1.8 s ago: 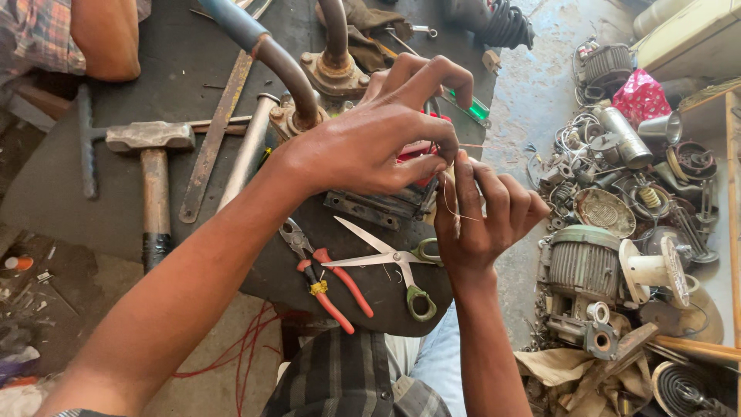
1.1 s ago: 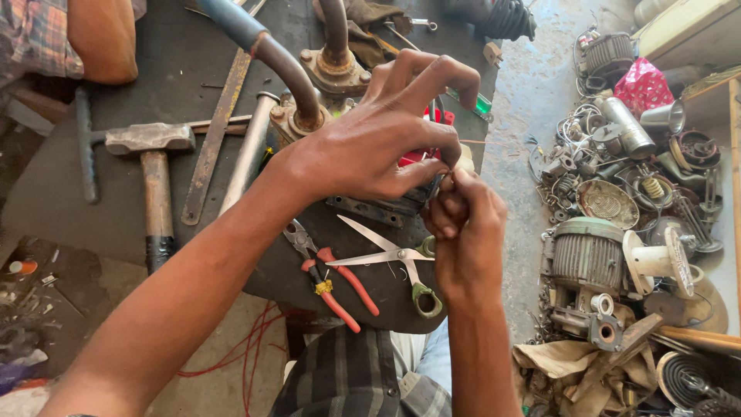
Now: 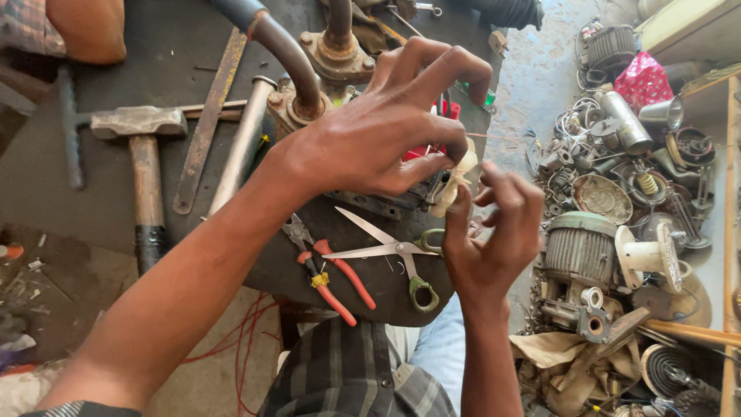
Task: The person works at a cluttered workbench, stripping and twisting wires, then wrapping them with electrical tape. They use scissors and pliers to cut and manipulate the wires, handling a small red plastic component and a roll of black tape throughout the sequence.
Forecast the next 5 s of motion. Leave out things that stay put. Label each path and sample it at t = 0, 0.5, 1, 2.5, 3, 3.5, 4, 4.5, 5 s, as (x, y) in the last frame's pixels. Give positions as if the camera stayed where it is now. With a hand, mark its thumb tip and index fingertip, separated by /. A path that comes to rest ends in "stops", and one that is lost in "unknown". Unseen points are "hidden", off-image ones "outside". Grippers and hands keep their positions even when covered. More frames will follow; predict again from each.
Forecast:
left hand: (439, 174)/(441, 162) (442, 178)/(446, 164) (444, 180)/(448, 163) (454, 175)/(447, 158) (447, 170)/(446, 154) (442, 165)/(435, 154) (444, 164)/(446, 151) (450, 173)/(456, 157) (445, 170)/(440, 157)
right hand: (465, 190)/(492, 169) (464, 174)/(465, 169) (471, 186)/(492, 175) (458, 172)/(446, 183) (469, 182)/(481, 165) (464, 168)/(455, 172) (459, 172)/(472, 160) (477, 181)/(464, 189) (447, 195)/(463, 189)

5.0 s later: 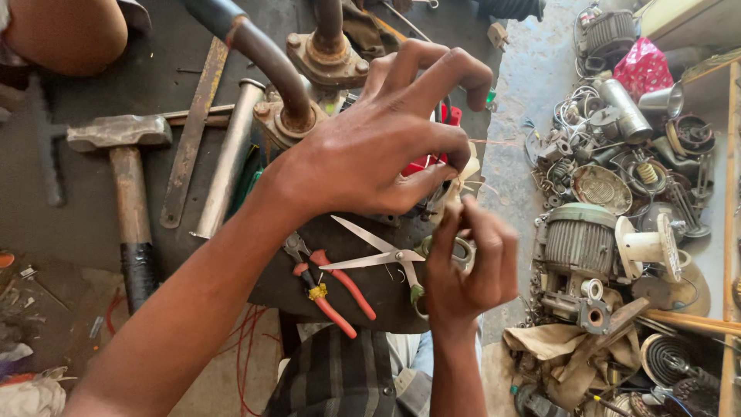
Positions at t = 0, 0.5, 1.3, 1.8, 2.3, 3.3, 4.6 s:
left hand: (445, 182)/(440, 168) (441, 186)/(440, 171) (442, 190)/(441, 174) (444, 196)/(444, 175) (448, 198)/(445, 176) stops
right hand: (447, 206)/(464, 200) (459, 185)/(463, 180) (447, 192)/(471, 194) (477, 198)/(452, 206) (455, 197)/(476, 187) (462, 205)/(463, 189) (457, 193)/(450, 198)

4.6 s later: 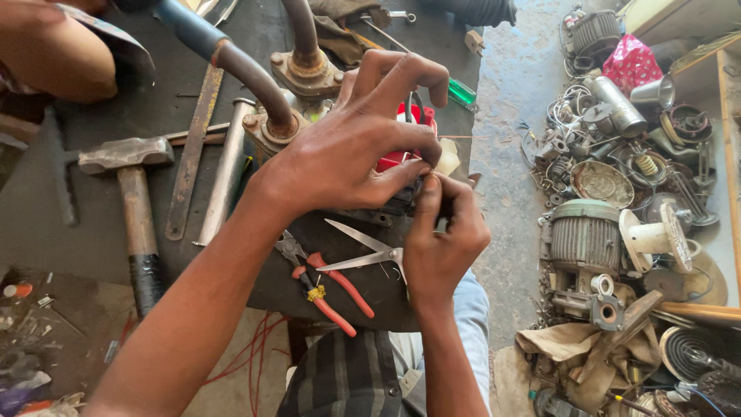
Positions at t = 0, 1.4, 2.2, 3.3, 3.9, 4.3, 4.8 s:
thin copper wire: (432, 171) (433, 174) (430, 176) (435, 182) (436, 183) (434, 178) (430, 191)
right hand: (435, 176)/(430, 182) (436, 183)/(446, 180) (439, 178)/(441, 184) (441, 193)/(437, 184) (443, 197)/(428, 201) (430, 190)/(444, 182) (448, 190)/(434, 200)

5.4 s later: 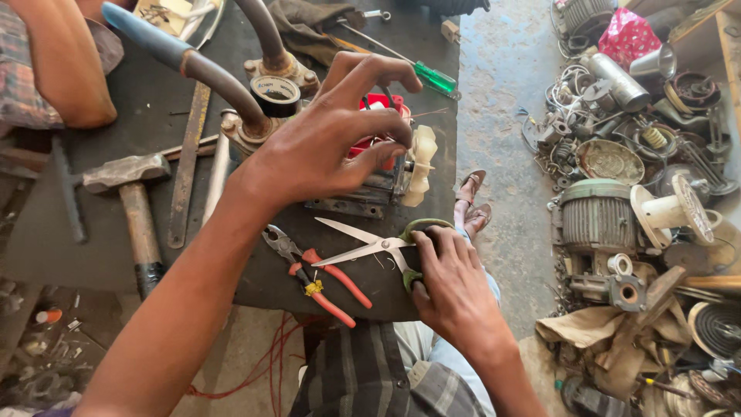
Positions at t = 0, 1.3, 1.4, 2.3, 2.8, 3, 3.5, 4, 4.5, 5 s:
green-handled scissors: (386, 244) (439, 221) (438, 223) (421, 162) (424, 156) (429, 149) (417, 269) (390, 235) stops
pump motor with red terminal box: (344, 162) (344, 162) (344, 162) (344, 162) (344, 162) (344, 162) (344, 162) (344, 162) (346, 146) (342, 149)
thin copper wire: (394, 144) hidden hidden hidden hidden hidden (372, 129) (365, 132) (358, 135) (350, 138)
left hand: (393, 154)/(400, 141) (390, 132)/(391, 120) (390, 136)/(390, 125) (377, 139)/(397, 123) (383, 143)/(405, 135) (393, 147)/(403, 135) (382, 74)/(378, 61) (368, 133)/(367, 110) (353, 121)/(357, 96) (345, 147)/(346, 124)
right hand: (421, 285)/(420, 233) (402, 248)/(452, 225) (403, 253)/(451, 229) (386, 204)/(438, 170) (401, 205)/(446, 173) (420, 200)/(464, 166) (419, 310)/(440, 261) (396, 194)/(402, 158) (389, 127)/(395, 119) (372, 159)/(386, 145)

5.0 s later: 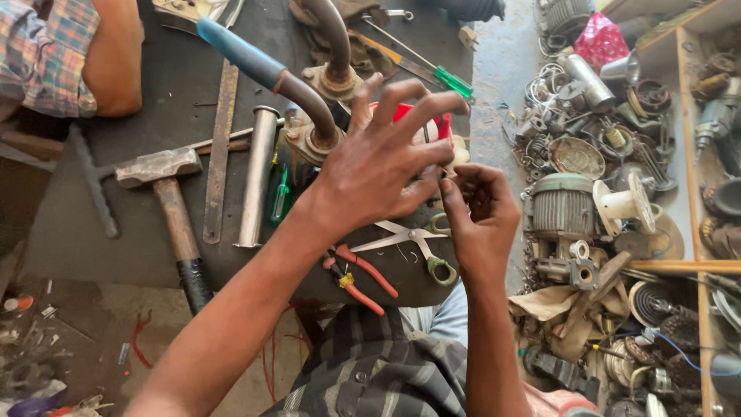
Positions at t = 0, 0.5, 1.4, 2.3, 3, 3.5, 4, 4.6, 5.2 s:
roll of black electrical tape: hidden hidden hidden hidden hidden (441, 169) (473, 233) (470, 278) (461, 277)
thin copper wire: (447, 173) (446, 170) (451, 143) (448, 147) (450, 153) stops
left hand: (435, 177)/(440, 158) (437, 172)/(449, 144) (449, 145)/(445, 126) (445, 144)/(443, 125) (412, 122)/(427, 98) (436, 203)/(450, 190) (473, 262)/(481, 247) (471, 301)/(475, 279) (483, 298)/(465, 286)
right hand: (446, 183)/(458, 171) (450, 182)/(459, 174) (449, 154)/(460, 137) (450, 163)/(454, 143) (472, 167)/(474, 151) (582, 269)/(610, 239) unknown

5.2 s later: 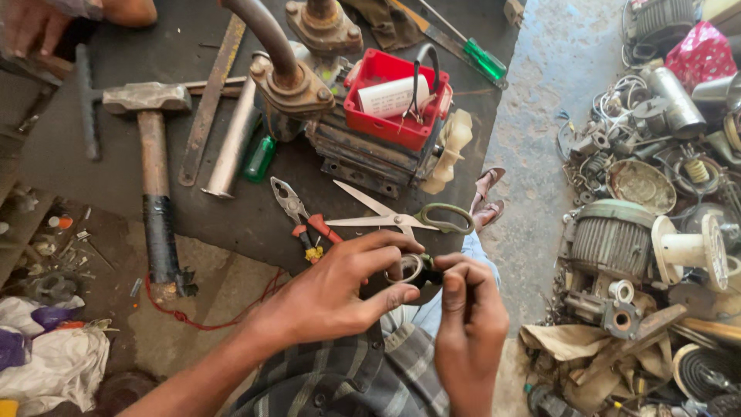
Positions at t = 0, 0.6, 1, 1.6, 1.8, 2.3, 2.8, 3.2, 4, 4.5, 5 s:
roll of black electrical tape: (408, 270) (412, 297) (403, 287) (391, 298) (387, 311) (375, 308) (389, 335) hidden hidden (343, 215) (343, 215)
strip of black tape: hidden (438, 295) (435, 306) (446, 297) (436, 305) (406, 327) (414, 327) (418, 335) (485, 349) (416, 290) (396, 317)
left hand: (413, 296)/(399, 279) (401, 324)/(385, 308) (401, 316)/(379, 302) (400, 325)/(386, 307) (390, 337)/(403, 308) (379, 348)/(380, 305) (409, 365)/(404, 313) (407, 353)/(395, 331) (369, 290)/(400, 258) (407, 275)/(396, 281) (379, 317)/(373, 306)
right hand: (453, 275)/(446, 275) (451, 294)/(467, 288) (462, 320)/(493, 321) (473, 295)/(505, 268) (427, 325)/(458, 268) (413, 343)/(416, 299) (417, 340)/(422, 312) (424, 347)/(421, 327) (492, 372)/(484, 347) (407, 304)/(420, 267) (401, 314)/(409, 257)

